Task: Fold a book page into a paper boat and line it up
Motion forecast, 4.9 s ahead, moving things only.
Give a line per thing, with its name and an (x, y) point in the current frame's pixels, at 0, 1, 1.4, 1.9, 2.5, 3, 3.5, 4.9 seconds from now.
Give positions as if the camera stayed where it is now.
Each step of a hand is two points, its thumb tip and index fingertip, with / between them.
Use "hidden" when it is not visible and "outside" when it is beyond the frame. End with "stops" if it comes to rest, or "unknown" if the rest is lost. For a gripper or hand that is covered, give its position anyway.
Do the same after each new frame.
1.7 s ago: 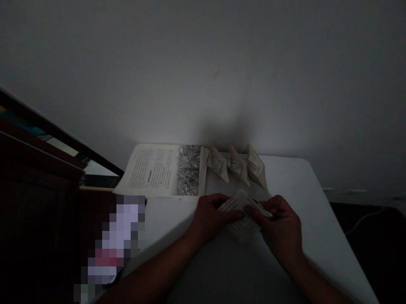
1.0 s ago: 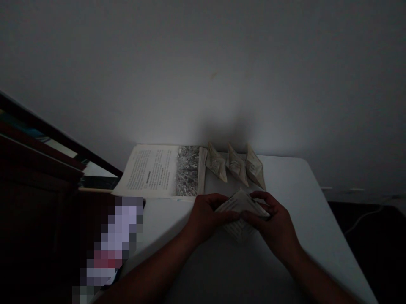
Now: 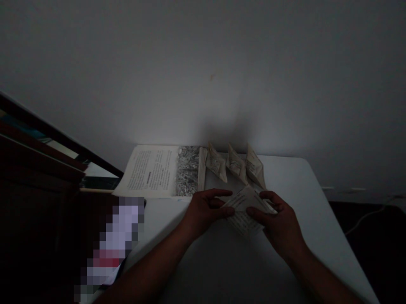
folded book page: (246, 212) (238, 213) (238, 215) (237, 216) (237, 216) (237, 216) (237, 216) (237, 220)
left hand: (237, 212)/(232, 196) (240, 219)/(236, 201) (238, 218)/(232, 204) (237, 221)/(236, 207) (235, 221)/(235, 210) (239, 221)/(231, 211) (237, 222)/(233, 210) (240, 224)/(236, 209)
right hand: (249, 209)/(258, 199) (241, 214)/(249, 201) (242, 217)/(249, 215) (242, 218)/(251, 220) (244, 219)/(251, 220) (242, 217)/(256, 211) (243, 217)/(253, 208) (243, 215)/(242, 205)

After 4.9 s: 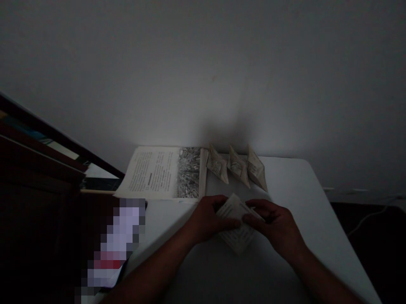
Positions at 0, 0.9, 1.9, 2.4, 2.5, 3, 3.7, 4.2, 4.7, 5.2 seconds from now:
folded book page: (239, 222) (238, 215) (236, 217) (236, 217) (236, 217) (237, 217) (241, 218) (244, 213) (249, 229) (234, 225)
left hand: (242, 226)/(238, 211) (230, 217)/(226, 204) (224, 211)/(222, 198) (215, 210)/(219, 200) (214, 209)/(219, 204) (206, 211)/(217, 213) (231, 215)/(233, 207) (244, 224)/(239, 216) (249, 243)/(245, 238) (226, 231)/(222, 233)
right hand: (245, 217)/(244, 207) (243, 216)/(244, 203) (244, 212)/(247, 196) (257, 214)/(251, 197) (258, 214)/(252, 199) (262, 215)/(254, 208) (257, 218)/(255, 217) (255, 217)/(254, 217) (252, 229)/(249, 228) (252, 218)/(250, 200)

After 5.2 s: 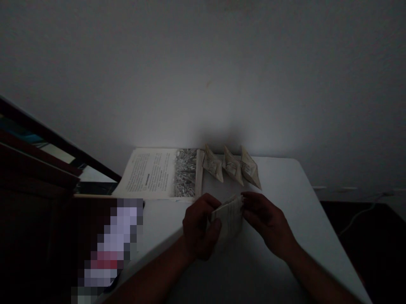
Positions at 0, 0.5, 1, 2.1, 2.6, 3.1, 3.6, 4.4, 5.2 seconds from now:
folded book page: (228, 220) (234, 220) (239, 219) (233, 202) (232, 200) (231, 199) (231, 200) stops
left hand: (220, 223)/(216, 226) (220, 215)/(212, 210) (222, 214)/(225, 212) (218, 215)/(219, 211) (219, 213)/(219, 210) (217, 208)/(214, 211) (220, 203)/(214, 206) (218, 202)/(213, 204) (217, 204)/(213, 207)
right hand: (245, 213)/(243, 197) (250, 212)/(253, 193) (254, 206)/(255, 192) (247, 217)/(240, 214) (249, 216)/(242, 213) (247, 209)/(244, 212) (244, 203)/(244, 206) stops

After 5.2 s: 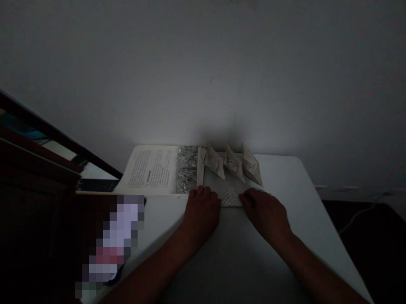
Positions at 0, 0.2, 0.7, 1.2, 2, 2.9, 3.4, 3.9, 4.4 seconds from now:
left hand: (218, 201)/(214, 204) (218, 201)/(214, 204) (218, 201)/(213, 202) (218, 201)/(214, 203) (216, 202)/(215, 204) (224, 199)/(229, 193) (229, 216)/(232, 194) (230, 208)/(230, 194) (233, 203)/(236, 207)
right hand: (243, 198)/(247, 202) (243, 197)/(247, 202) (242, 197)/(247, 201) (248, 202)/(234, 190) (237, 196)/(237, 190) (240, 199)/(237, 193) (253, 211)/(242, 194) (249, 206)/(242, 202) (247, 206)/(248, 192)

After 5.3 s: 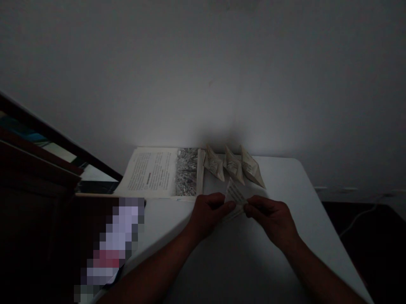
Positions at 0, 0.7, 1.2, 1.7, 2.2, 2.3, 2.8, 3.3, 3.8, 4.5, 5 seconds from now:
folded book page: (235, 202) (235, 204) (235, 206) (233, 207) (230, 209) (230, 209) (228, 211) (227, 213) (226, 215) (230, 216) (232, 219)
left hand: (235, 205)/(227, 216) (234, 205)/(226, 215) (233, 203)/(223, 216) (230, 200)/(229, 209) (229, 199)/(228, 209) (228, 198)/(227, 210) (225, 197)/(227, 207) (224, 195)/(225, 201) (222, 193)/(225, 197) (228, 195)/(218, 212) (230, 200)/(222, 213)
right hand: (245, 208)/(245, 212) (244, 209)/(244, 210) (245, 210)/(246, 211) (244, 211)/(246, 214) (241, 213)/(245, 218) (241, 213)/(245, 218) (239, 215)/(245, 222) (238, 217)/(244, 224) (237, 219)/(246, 226) (240, 215)/(246, 221) (243, 215)/(245, 216)

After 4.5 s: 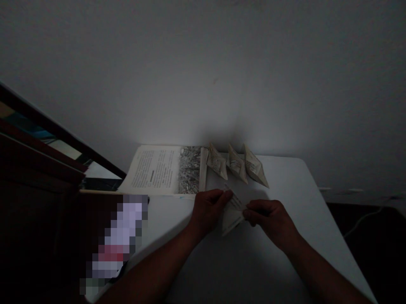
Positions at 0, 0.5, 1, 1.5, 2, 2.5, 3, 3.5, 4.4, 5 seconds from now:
folded book page: (233, 215) (235, 218) (240, 236) (241, 238) (240, 231) (237, 223) (236, 219) (236, 219) (240, 207) (240, 212)
left hand: (231, 193)/(221, 210) (233, 198)/(225, 212) (241, 214)/(234, 224) (244, 218)/(241, 224) (241, 212)/(240, 216) (238, 207)/(238, 213) (236, 203)/(235, 212) (236, 201)/(236, 204) (239, 208)/(228, 215) (239, 206)/(226, 215)
right hand: (243, 213)/(249, 220) (246, 213)/(247, 215) (245, 211)/(243, 209) (245, 211)/(245, 214) (245, 211)/(245, 212) (244, 210)/(243, 212) (242, 211)/(242, 217) (243, 212)/(244, 217) (248, 208)/(246, 210) (248, 208)/(246, 214)

